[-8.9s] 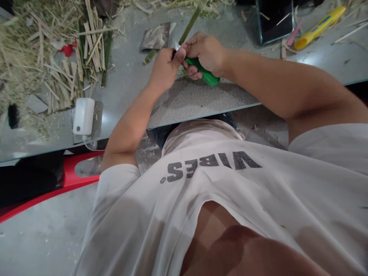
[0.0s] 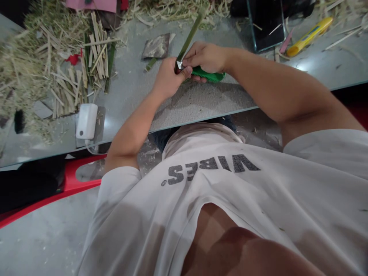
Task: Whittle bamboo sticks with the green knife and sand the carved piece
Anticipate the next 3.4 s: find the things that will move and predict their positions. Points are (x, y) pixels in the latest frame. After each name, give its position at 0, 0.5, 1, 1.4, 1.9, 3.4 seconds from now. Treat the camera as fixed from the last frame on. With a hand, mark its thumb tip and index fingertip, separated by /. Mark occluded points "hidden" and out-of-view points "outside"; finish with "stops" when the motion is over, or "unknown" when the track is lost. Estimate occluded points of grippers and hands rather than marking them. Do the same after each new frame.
green utility knife: (200, 72) (196, 69) (198, 72) (201, 55) (203, 59) (196, 71)
right hand: (176, 66)/(185, 75) (172, 41)/(184, 69) (173, 61)/(180, 74) (174, 34)/(191, 57) (175, 44)/(191, 64) (170, 54)/(182, 70)

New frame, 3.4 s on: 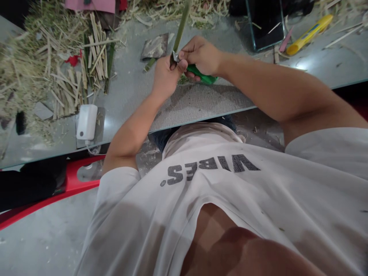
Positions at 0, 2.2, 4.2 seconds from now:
left hand: (181, 59)/(181, 69) (188, 63)/(170, 70) (197, 69)/(201, 76)
right hand: (169, 54)/(181, 70) (173, 68)/(181, 73) (181, 68)/(189, 75)

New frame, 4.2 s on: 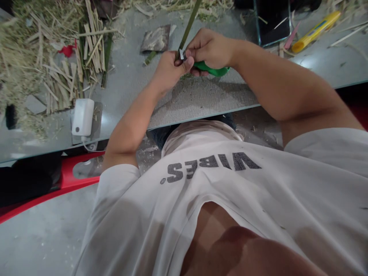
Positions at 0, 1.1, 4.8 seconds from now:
green utility knife: (203, 67) (200, 68) (214, 32)
left hand: (201, 64)/(204, 72) (195, 53)/(182, 70) unknown
right hand: (182, 62)/(191, 70) (175, 55)/(191, 70) outside/(205, 19)

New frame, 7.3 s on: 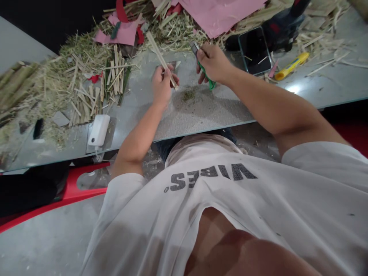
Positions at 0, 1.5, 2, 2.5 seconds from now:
green utility knife: (203, 67) (195, 73) (193, 70) (193, 66)
right hand: (188, 50)/(197, 62) (187, 75)/(192, 73) (184, 72)/(191, 69) (189, 64)/(198, 61)

